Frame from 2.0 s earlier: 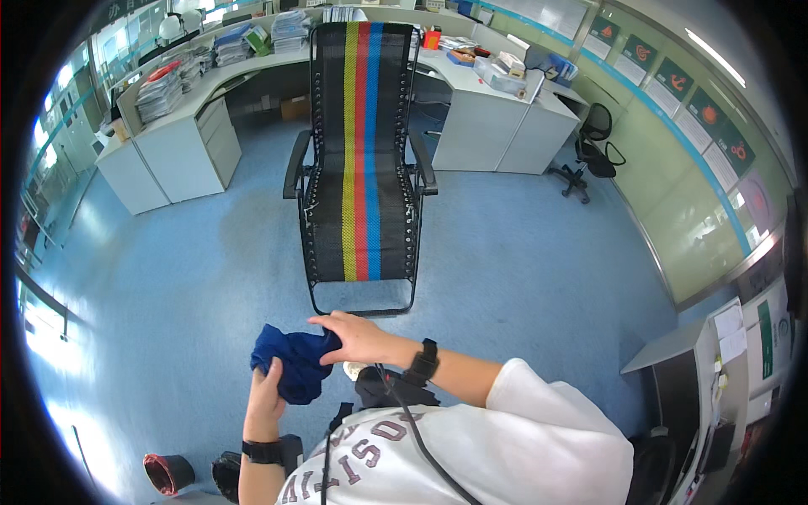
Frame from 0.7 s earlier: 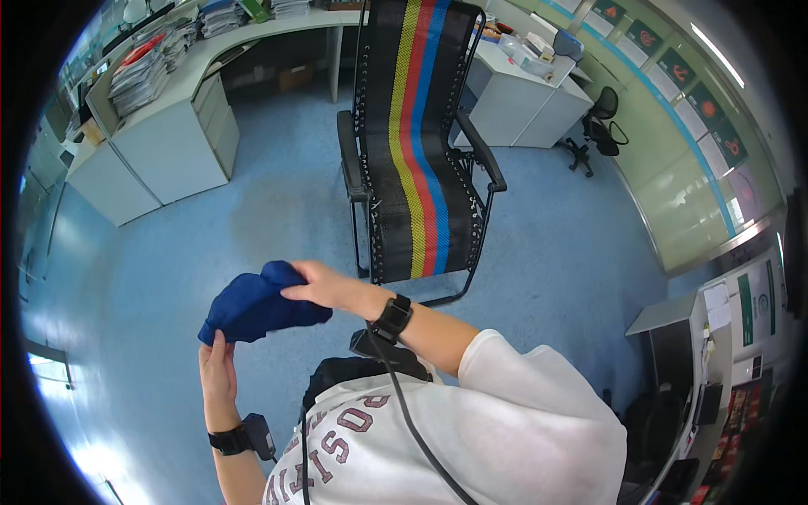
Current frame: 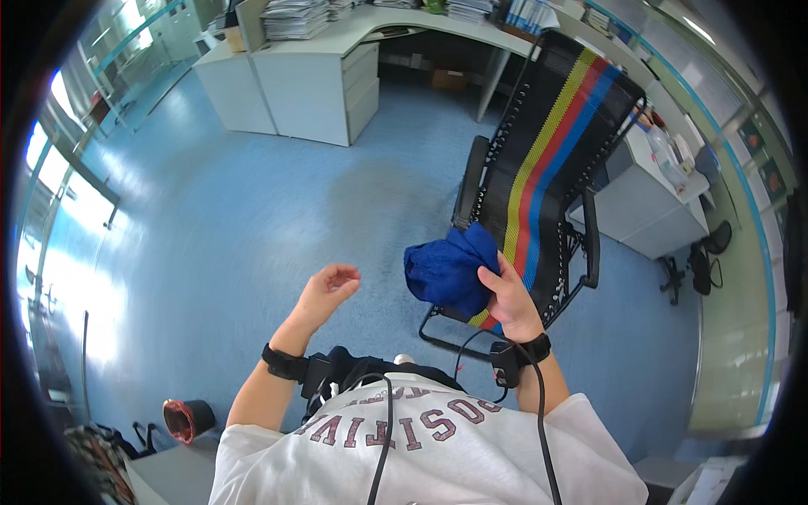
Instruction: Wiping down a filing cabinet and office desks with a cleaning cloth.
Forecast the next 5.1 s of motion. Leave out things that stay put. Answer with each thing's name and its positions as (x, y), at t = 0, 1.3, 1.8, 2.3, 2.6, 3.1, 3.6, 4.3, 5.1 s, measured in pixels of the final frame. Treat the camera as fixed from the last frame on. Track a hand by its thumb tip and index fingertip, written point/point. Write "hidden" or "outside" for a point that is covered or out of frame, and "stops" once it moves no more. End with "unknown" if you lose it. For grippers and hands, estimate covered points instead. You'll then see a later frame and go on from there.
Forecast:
dark blue cleaning cloth: (451, 270) (248, 147) (197, 111) (168, 120) (171, 109) (177, 87) (182, 76) (246, 51) (216, 72)
left hand: (356, 282)/(357, 272) (241, 166)/(239, 160) (186, 153)/(179, 158) (156, 120)/(166, 116) (160, 104)/(171, 104) (140, 157)/(142, 160) (130, 193)/(130, 197) (145, 128)/(144, 131) (152, 107)/(152, 110)
right hand: (478, 263)/(467, 241) (246, 132)/(248, 125) (199, 106)/(199, 102) (166, 119)/(167, 113) (172, 106)/(170, 101) (176, 84)/(176, 86) (181, 74)/(184, 74) (244, 53)/(251, 45) (215, 71)/(222, 68)

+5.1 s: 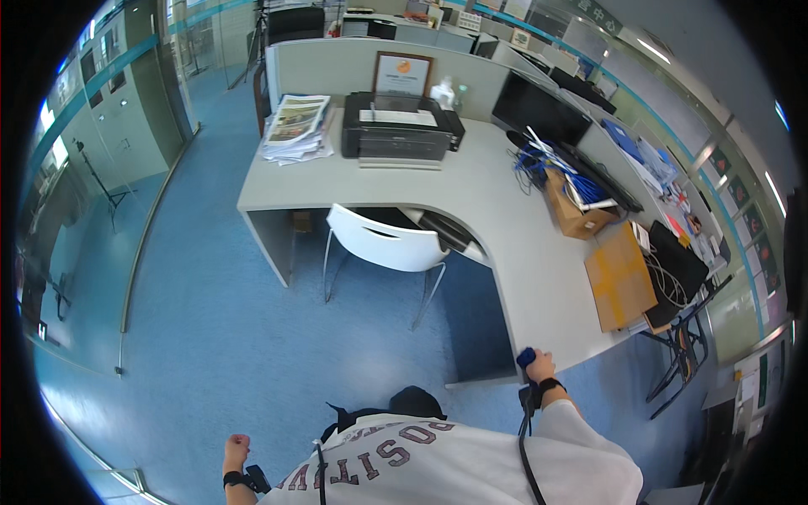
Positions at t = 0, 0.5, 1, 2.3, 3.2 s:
dark blue cleaning cloth: (526, 359) (393, 340) (227, 246) (245, 155) (238, 134)
left hand: (245, 434)/(245, 436) (203, 363)/(205, 366) (150, 352)/(151, 357) (149, 204)/(147, 204) (204, 111)/(205, 109)
right hand: (529, 361)/(533, 348) (395, 343)/(392, 335) (231, 245)/(228, 235) (245, 152)/(250, 153) (237, 132)/(243, 135)

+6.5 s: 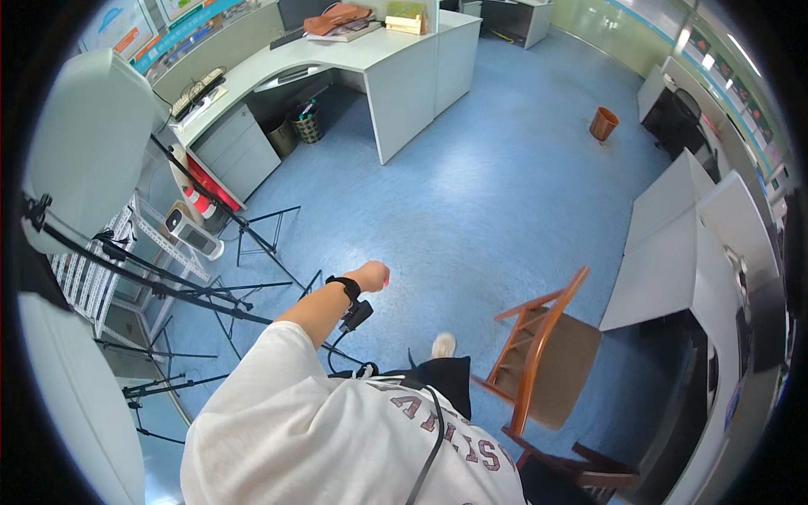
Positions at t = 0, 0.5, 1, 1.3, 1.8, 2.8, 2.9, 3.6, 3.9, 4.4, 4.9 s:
dark blue cleaning cloth: hidden hidden (525, 256) (535, 251) (553, 163) (544, 105) (546, 100) (558, 94) (553, 93) (558, 73) (568, 60)
left hand: (376, 282)/(385, 281) (335, 232)/(336, 238) (338, 192)/(334, 193) (387, 148)/(382, 149) (426, 113)/(419, 117) (466, 47)/(464, 51) (466, 46)/(464, 50) (487, 25)/(486, 27) (507, 25)/(506, 27) (510, 31)/(508, 31) (514, 32)/(512, 32)

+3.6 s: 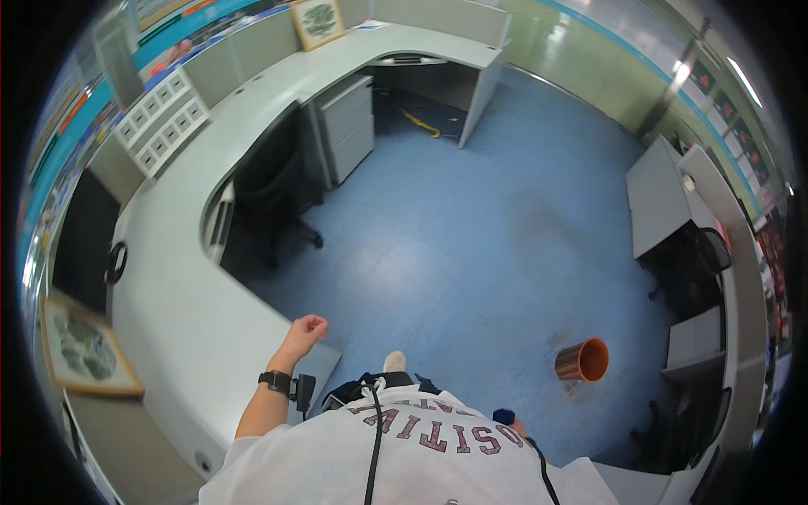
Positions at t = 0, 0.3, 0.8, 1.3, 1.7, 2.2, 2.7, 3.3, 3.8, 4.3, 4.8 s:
dark blue cleaning cloth: (504, 417) (492, 419) (522, 340) (552, 265) (532, 308) (600, 306) (590, 311) (624, 364) (674, 413) (656, 493) outside
left hand: (328, 321)/(328, 322) (400, 258)/(397, 258) (421, 211)/(417, 209) (439, 162)/(436, 163) (520, 167)/(517, 166) (592, 191)/(588, 189) (643, 232)/(640, 231) (678, 301)/(677, 301) (714, 364)/(713, 365) (719, 396)/(724, 395) (714, 367)/(719, 357)
right hand: (495, 424)/(501, 417) (486, 420)/(491, 420) (521, 337)/(523, 342) (554, 266)/(556, 271) (533, 300)/(531, 315) (599, 302)/(599, 312) (592, 305)/(586, 316) (627, 363)/(622, 374) (678, 416)/(672, 425) (662, 479)/(655, 496) outside

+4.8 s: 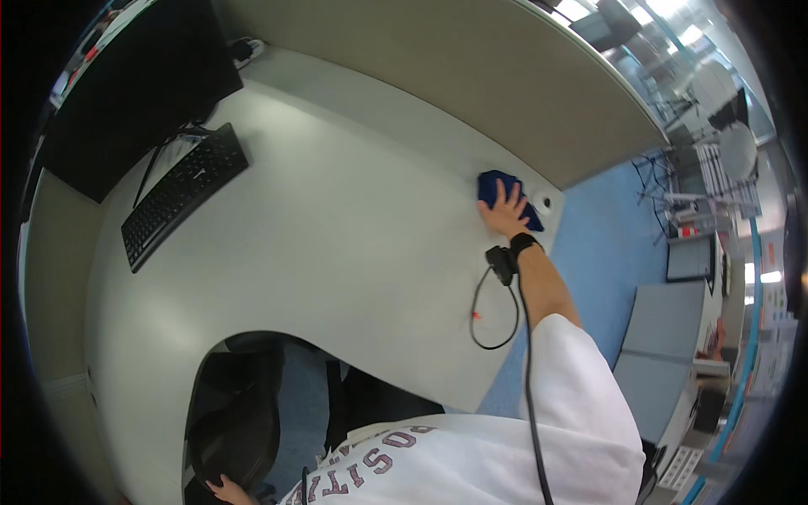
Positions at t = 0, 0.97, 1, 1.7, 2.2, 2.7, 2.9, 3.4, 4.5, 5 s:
dark blue cleaning cloth: (505, 198) (328, 141) (327, 150) (351, 274) (283, 241) (169, 260) (132, 283) (145, 440) (99, 419) (132, 492)
left hand: (215, 468)/(202, 476) (241, 489)/(226, 486) (242, 487)/(226, 484) outside/(248, 502) outside outside outside outside outside outside
right hand: (479, 200)/(499, 176) (314, 170)/(305, 146) (317, 180)/(305, 156) (358, 290)/(335, 279) (274, 245)/(279, 231) (161, 275)/(158, 253) (128, 298)/(124, 284) (157, 455)/(154, 453) (106, 428)/(101, 426) (141, 501)/(141, 502)

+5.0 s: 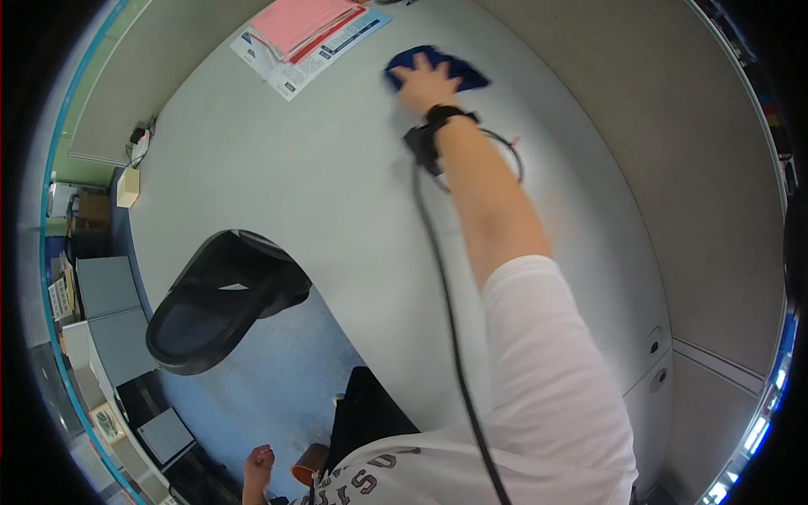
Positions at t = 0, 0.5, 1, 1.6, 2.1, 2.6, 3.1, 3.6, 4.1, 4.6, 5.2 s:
dark blue cleaning cloth: (432, 71) (313, 205) (363, 202) (254, 163) (178, 180) (156, 246) (168, 285) (151, 228) (144, 178) (125, 171) (167, 106)
left hand: (270, 452)/(268, 445) (260, 434)/(259, 429) (249, 425)/(248, 420) (224, 419)/(224, 415) (222, 436)/(223, 433) (202, 411)/(203, 407) (180, 382)/(181, 379) (156, 351)/(158, 348) (134, 311)/(136, 309) (121, 253)/(123, 251) (119, 176)/(121, 177)
right hand: (403, 79)/(396, 66) (309, 233)/(287, 222) (350, 215)/(346, 186) (243, 170)/(252, 150) (174, 195)/(171, 184) (160, 263)/(153, 258) (174, 299)/(164, 287) (155, 244)/(150, 236) (144, 189)/(143, 184) (127, 178)/(123, 170) (163, 108)/(168, 95)

